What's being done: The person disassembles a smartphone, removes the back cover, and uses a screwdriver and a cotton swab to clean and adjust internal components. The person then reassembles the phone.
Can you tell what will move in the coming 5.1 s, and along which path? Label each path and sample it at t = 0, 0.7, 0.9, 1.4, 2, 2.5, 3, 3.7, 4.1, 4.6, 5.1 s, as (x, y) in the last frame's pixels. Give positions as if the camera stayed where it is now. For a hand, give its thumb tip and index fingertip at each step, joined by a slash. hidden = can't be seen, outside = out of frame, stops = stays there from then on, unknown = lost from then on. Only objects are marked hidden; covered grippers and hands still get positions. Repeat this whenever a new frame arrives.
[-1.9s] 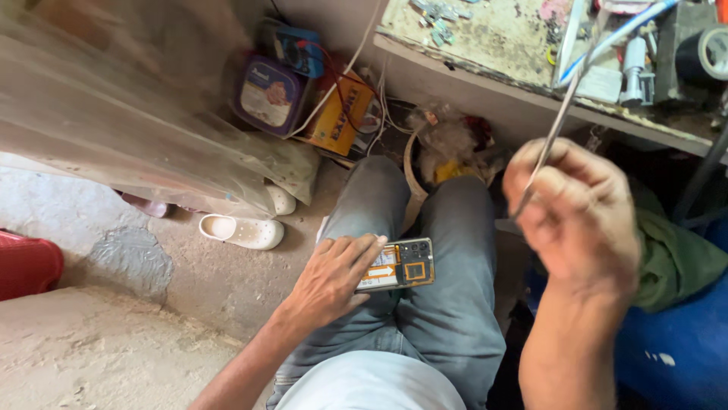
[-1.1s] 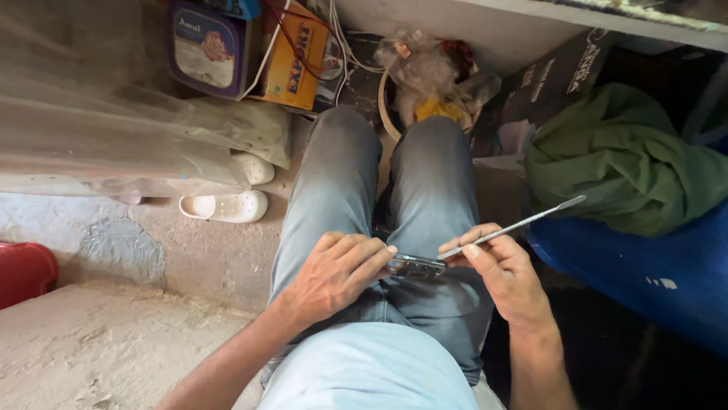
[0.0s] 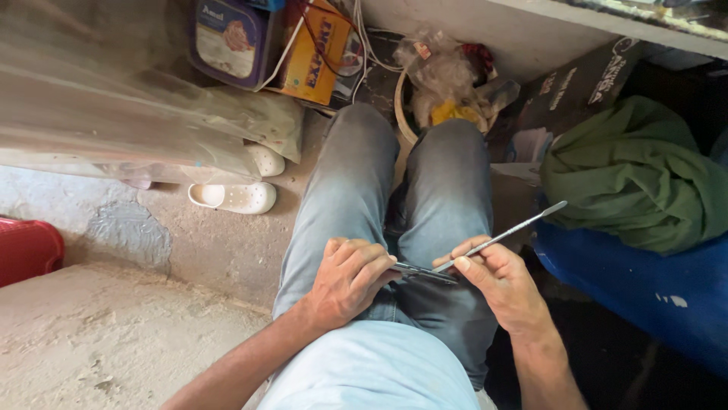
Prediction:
metal pry tool: (500, 237) (491, 248) (478, 239) (475, 241) (449, 217) (461, 217) (490, 251) (469, 242) (473, 235) (470, 221) (476, 208)
smartphone with exposed battery: (409, 270) (403, 271) (402, 270) (400, 270) (400, 274) (398, 269) (417, 283) (411, 291) (405, 284) (403, 282) (409, 279)
left hand: (398, 276)/(394, 258) (398, 277)/(393, 259) (396, 278)/(390, 259) (395, 278)/(387, 260) (391, 276)/(359, 233) (388, 271)/(356, 221) (403, 279)/(401, 215) (400, 285)/(390, 204) (399, 268)/(377, 205) (400, 263)/(393, 220) (407, 258)/(397, 222)
right hand: (460, 260)/(452, 256) (445, 264)/(438, 257) (437, 260)/(429, 254) (430, 261)/(425, 254) (416, 247)/(409, 244) (423, 241)/(416, 236) (447, 263)/(440, 256) (423, 256)/(418, 248) (427, 247)/(422, 240) (432, 231)/(425, 225) (442, 218)/(434, 215)

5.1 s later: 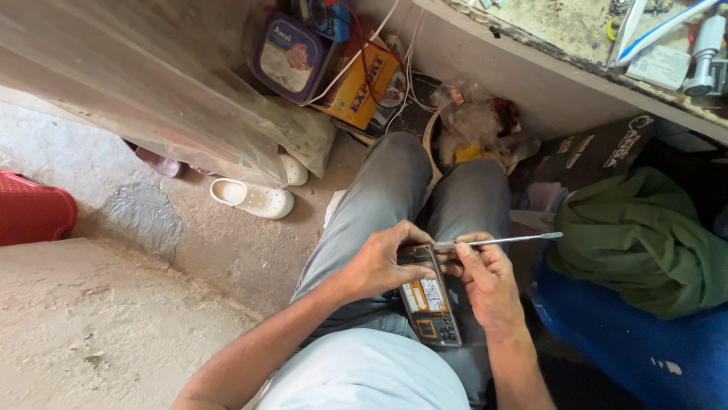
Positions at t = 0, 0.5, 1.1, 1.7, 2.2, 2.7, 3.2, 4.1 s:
metal pry tool: (498, 240) (514, 247) (549, 244) (559, 304) (556, 311) (552, 324) (567, 319) (556, 313)
smartphone with exposed battery: (429, 296) (427, 298) (433, 272) (451, 282) (449, 287) (453, 290) (434, 285) (436, 286)
left hand: (430, 276)/(424, 241) (437, 279)/(420, 237) (449, 277)/(465, 205) (452, 314)/(452, 235) (447, 318)/(454, 239) (449, 322)/(460, 238) (451, 305)/(480, 270) (430, 286)/(439, 258)
right hand: (465, 245)/(458, 241) (470, 251)/(464, 247) (502, 252)/(492, 247) (508, 290)/(499, 280) (498, 296)/(492, 286) (494, 299)/(496, 292) (520, 303)/(516, 294) (513, 302)/(510, 293)

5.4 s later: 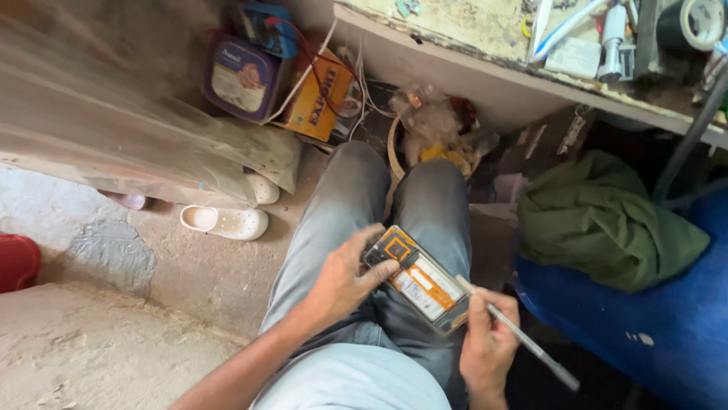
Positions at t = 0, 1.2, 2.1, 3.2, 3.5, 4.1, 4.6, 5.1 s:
metal pry tool: (516, 331) (511, 263) (502, 269) (475, 296) (466, 309) (399, 284) (402, 267) (417, 250)
smartphone with exposed battery: (419, 280) (392, 322) (392, 324) (382, 317) (378, 311) (374, 306) (375, 294) (387, 273)
black phone back frame: hidden hidden hidden hidden hidden (373, 304) (361, 300) (323, 301)
left hand: (394, 266)/(382, 226) (393, 304)/(410, 256) (390, 308)/(393, 270) (372, 299)/(377, 260) (396, 280)/(379, 247) (378, 268)/(359, 246) (368, 264)/(351, 235) (317, 273)/(332, 187)
right hand: (474, 304)/(477, 298) (461, 270)/(450, 265) (445, 277)/(435, 272) (416, 304)/(410, 298) (415, 325)/(409, 321) (403, 310)/(388, 314) (401, 296)/(390, 298) (420, 277)/(407, 282)

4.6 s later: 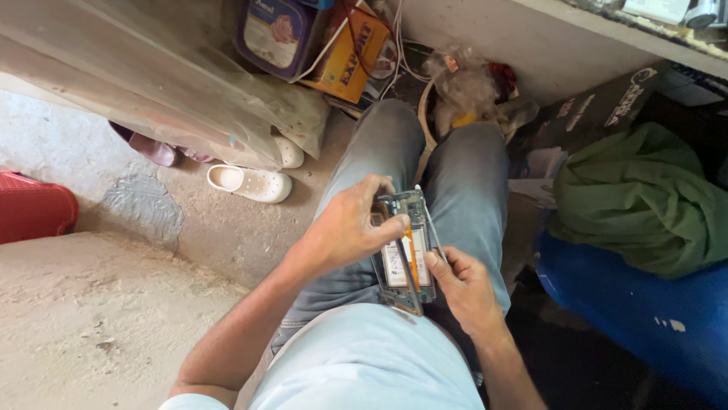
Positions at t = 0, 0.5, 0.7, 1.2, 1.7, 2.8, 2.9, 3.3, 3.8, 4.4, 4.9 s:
metal pry tool: (432, 230) (450, 214) (465, 209) (446, 212) (455, 175) (441, 212) (440, 212) (440, 211) (441, 210) (556, 181) (496, 212)
smartphone with exposed battery: (407, 251) (419, 231) (432, 227) (429, 234) stops
black phone back frame: (394, 255) (360, 250) (339, 232) (333, 231) (367, 230) (418, 267) (418, 267) (419, 267) (419, 267) (432, 243) (462, 231)
left hand: (403, 220)/(387, 191) (357, 220)/(373, 138) (332, 204)/(360, 130) (292, 182)/(323, 127) (318, 202)/(328, 148) (400, 231)/(405, 231) (400, 232)/(401, 232) (404, 234)/(402, 226) (406, 234)/(403, 228) (406, 215)/(402, 215) (419, 199)/(424, 204)
right hand: (430, 258)/(418, 260) (451, 240)/(437, 245) (464, 241)/(452, 247) (454, 227)/(460, 234) (460, 206)/(450, 209) (448, 243)/(450, 251) (449, 243)/(449, 251) (448, 241)/(449, 251) (448, 239)/(447, 248) (539, 210)/(528, 198) (449, 239)/(443, 229)

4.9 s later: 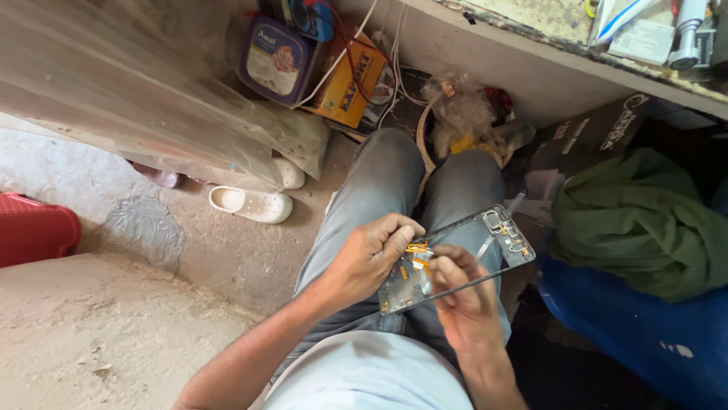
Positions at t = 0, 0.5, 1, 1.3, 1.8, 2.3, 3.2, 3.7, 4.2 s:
metal pry tool: (489, 239) (475, 230) (469, 225) stops
left hand: (411, 228)/(418, 232) (409, 231)/(414, 230) (414, 245)/(417, 240) (410, 247)/(417, 242) (407, 239)/(418, 243) (407, 237)/(418, 242) (410, 244)/(416, 248) stops
right hand: (443, 266)/(438, 255) (440, 257)/(432, 254) (437, 254)/(428, 247) (431, 253)/(424, 253) (431, 254)/(424, 253) (435, 255)/(431, 251) (430, 255)/(427, 255) (432, 257)/(428, 255) (437, 256)/(430, 256)

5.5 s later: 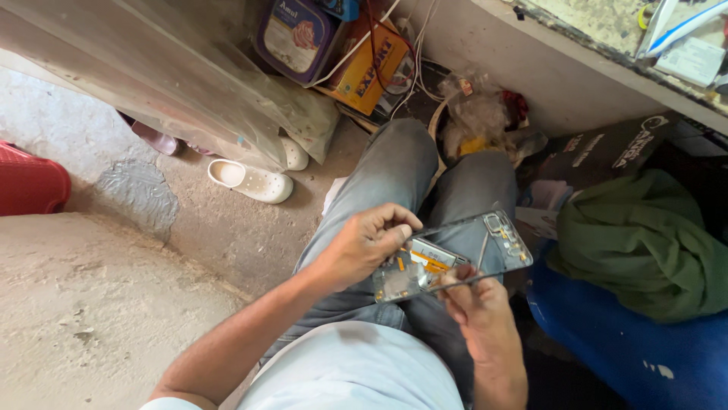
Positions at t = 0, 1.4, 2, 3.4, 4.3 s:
metal pry tool: (483, 248) outside (458, 316) (454, 318) (539, 276)
black phone back frame: (452, 256) (424, 253) (438, 257) (440, 260) (459, 263)
left hand: (409, 231)/(419, 229) (396, 235)/(402, 221) (400, 241)/(413, 228) (398, 245)/(407, 227) (417, 267)/(421, 253)
right hand: (447, 280)/(446, 282) (650, 278)/(684, 241) (432, 288)/(435, 277) (429, 290)/(429, 279) (519, 261)/(522, 246)

